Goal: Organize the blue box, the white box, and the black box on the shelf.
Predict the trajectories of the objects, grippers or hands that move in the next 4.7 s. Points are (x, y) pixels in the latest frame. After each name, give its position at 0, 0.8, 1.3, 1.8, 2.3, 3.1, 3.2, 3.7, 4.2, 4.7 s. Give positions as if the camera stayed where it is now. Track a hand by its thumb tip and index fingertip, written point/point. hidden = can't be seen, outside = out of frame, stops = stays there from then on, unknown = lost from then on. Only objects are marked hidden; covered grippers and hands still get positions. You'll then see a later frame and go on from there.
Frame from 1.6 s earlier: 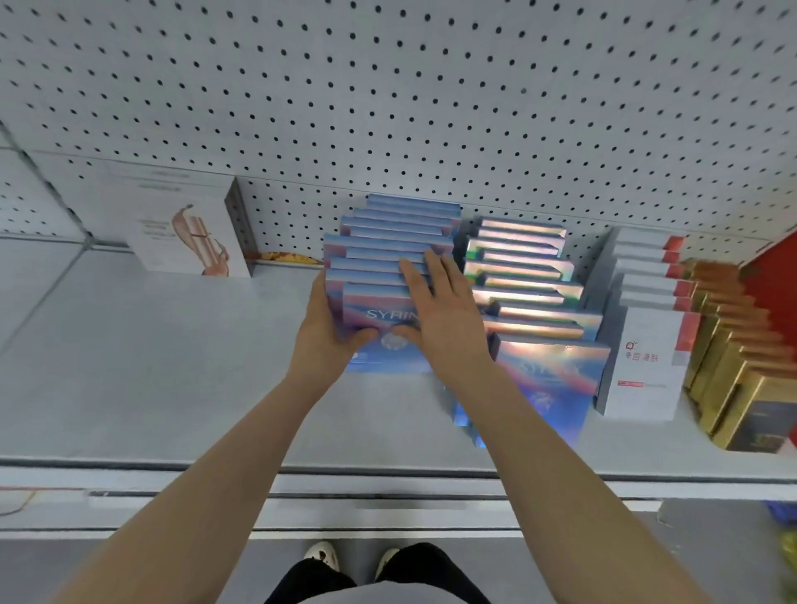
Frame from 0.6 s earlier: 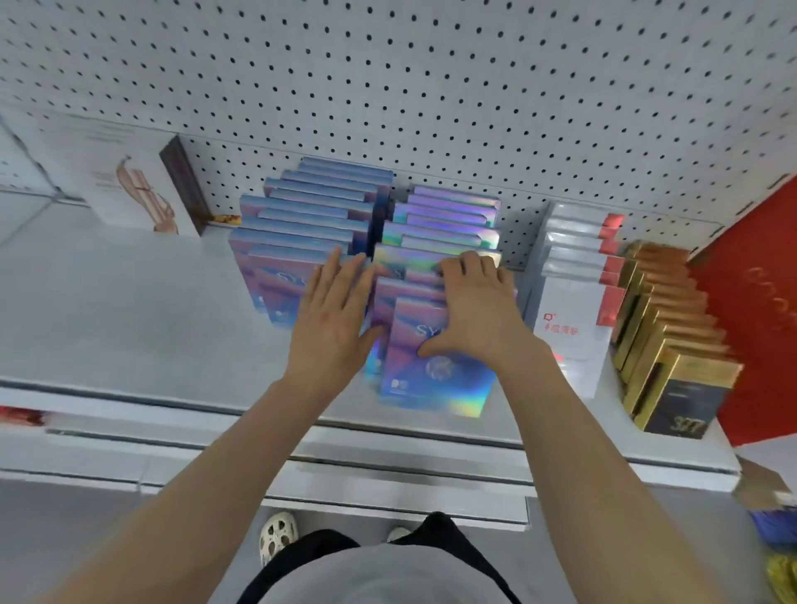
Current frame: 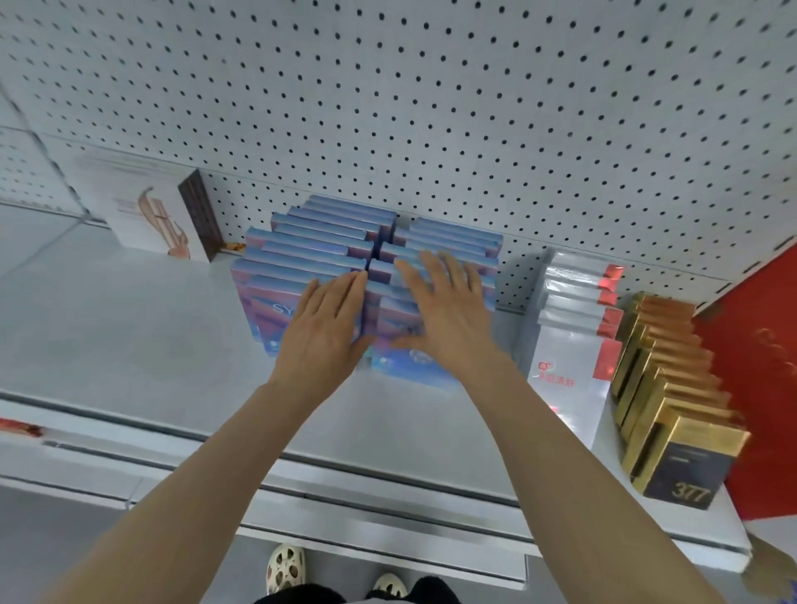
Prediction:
row of blue boxes: (432, 296) (424, 297) (422, 298) (417, 294) (412, 292) (420, 296) (419, 296) (406, 282) (419, 285) (412, 288)
left hand: (368, 332)/(354, 280) (322, 224)/(300, 195) (313, 225)/(296, 195) (290, 252)/(276, 246) (278, 260)/(271, 247) (313, 236)/(283, 198) (314, 235)/(290, 200) (329, 348)/(344, 260) (330, 321)/(353, 255) (311, 324)/(321, 233)
right hand: (390, 349)/(407, 275) (430, 242)/(456, 231) (433, 244)/(475, 249) (434, 273)/(465, 284) (431, 285)/(468, 286) (431, 249)/(473, 241) (433, 253)/(469, 248) (352, 337)/(403, 263) (384, 337)/(400, 276) (380, 331)/(443, 254)

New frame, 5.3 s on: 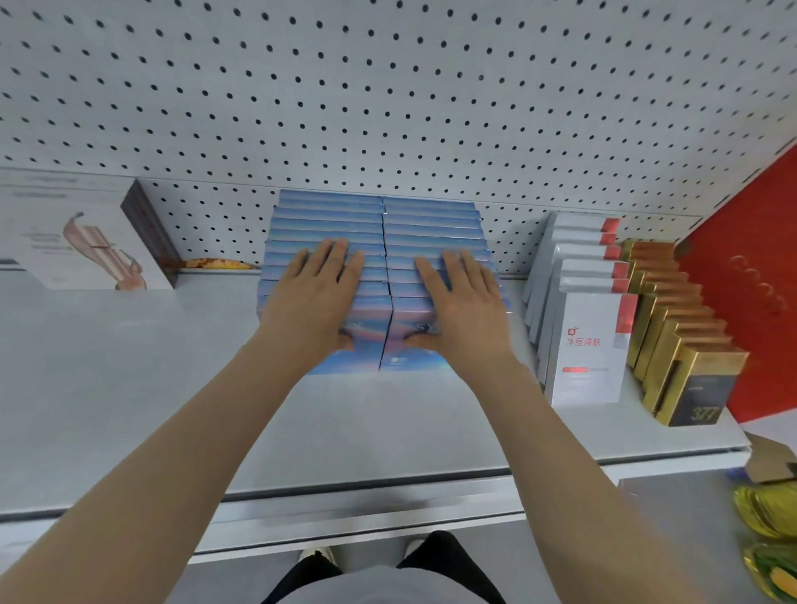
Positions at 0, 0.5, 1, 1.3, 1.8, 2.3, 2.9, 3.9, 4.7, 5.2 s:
row of blue boxes: (440, 280) (423, 280) stops
row of white boxes with red corners: (580, 308) (580, 308) (585, 307) (568, 305) (567, 263) (561, 261) (556, 263) (557, 264) (562, 262) (556, 264)
left hand: (354, 338)/(355, 244) (370, 340)/(361, 244) (575, 359)/(570, 297) (582, 365)/(554, 328) (591, 292)/(537, 245) (580, 289)/(560, 226) (564, 302)/(537, 228) (565, 311)/(528, 274) (583, 291)/(539, 256) (571, 298)/(558, 236)
right hand: (410, 348)/(430, 267) (403, 354)/(427, 273) (594, 341)/(618, 261) (604, 344)/(609, 269) (592, 292)/(616, 239) (582, 277)/(603, 199) (571, 288)/(595, 209) (640, 294)/(663, 227) (614, 293)/(632, 230) (586, 289)/(594, 226)

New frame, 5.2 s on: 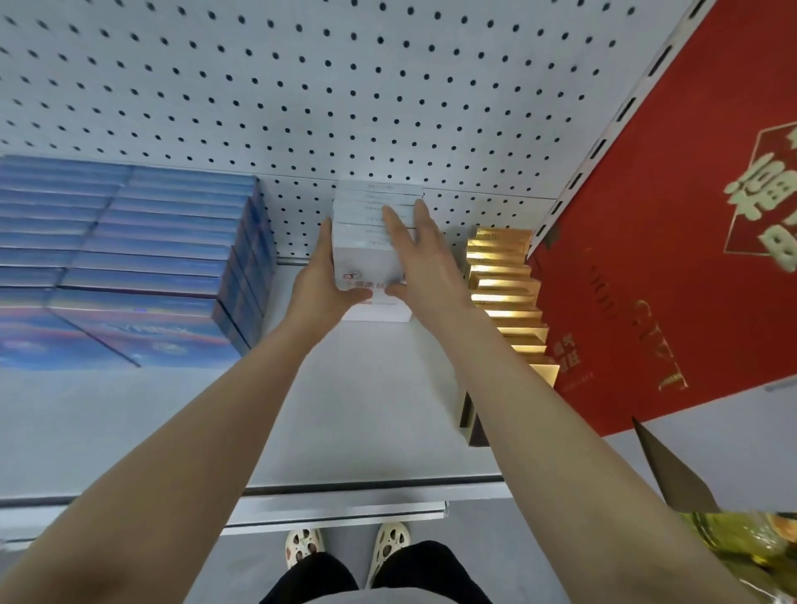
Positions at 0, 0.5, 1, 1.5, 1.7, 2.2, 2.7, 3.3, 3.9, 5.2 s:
row of black and gold boxes: (504, 326) (504, 326) (504, 326) (499, 337) (501, 313) (502, 292) (498, 292) (497, 291) (496, 288) (491, 296)
left hand: (371, 292)/(347, 218) (365, 285)/(337, 216) (345, 298)/(313, 252) (498, 426)/(473, 353) (487, 388)/(475, 331) (508, 347)/(451, 266) (512, 348)/(470, 255) (519, 359)/(470, 262) (515, 360)/(479, 273) (479, 253)/(477, 219)
right hand: (391, 283)/(392, 207) (390, 280)/(391, 210) (392, 293)/(401, 216) (503, 409)/(511, 309) (505, 381)/(516, 306) (517, 256)/(541, 235) (502, 246)/(518, 219) (512, 268)/(532, 248) (498, 289)/(519, 258) (513, 244)/(511, 225)

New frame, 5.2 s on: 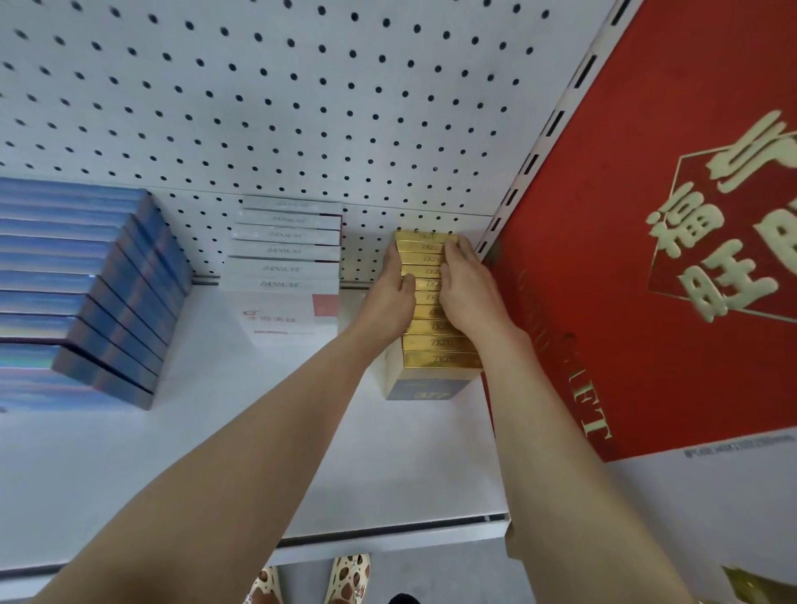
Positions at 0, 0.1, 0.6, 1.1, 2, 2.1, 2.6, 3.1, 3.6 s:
row of white boxes with red corners: (284, 268) (284, 268) (284, 268) (284, 268) (289, 274) (285, 277) (232, 283) (169, 293) (169, 293)
left hand: (407, 274)/(407, 237) (407, 275)/(409, 238) (433, 409)/(396, 320) (409, 389)/(394, 319) (262, 305)/(248, 237) (259, 309)/(247, 239) (72, 335)/(23, 258) outside outside
right hand: (446, 264)/(447, 243) (446, 269)/(444, 246) (410, 340)/(428, 299) (406, 342)/(427, 305) (310, 297)/(299, 231) (309, 299)/(300, 235) (253, 307)/(224, 220) outside/(5, 291) outside/(8, 290)

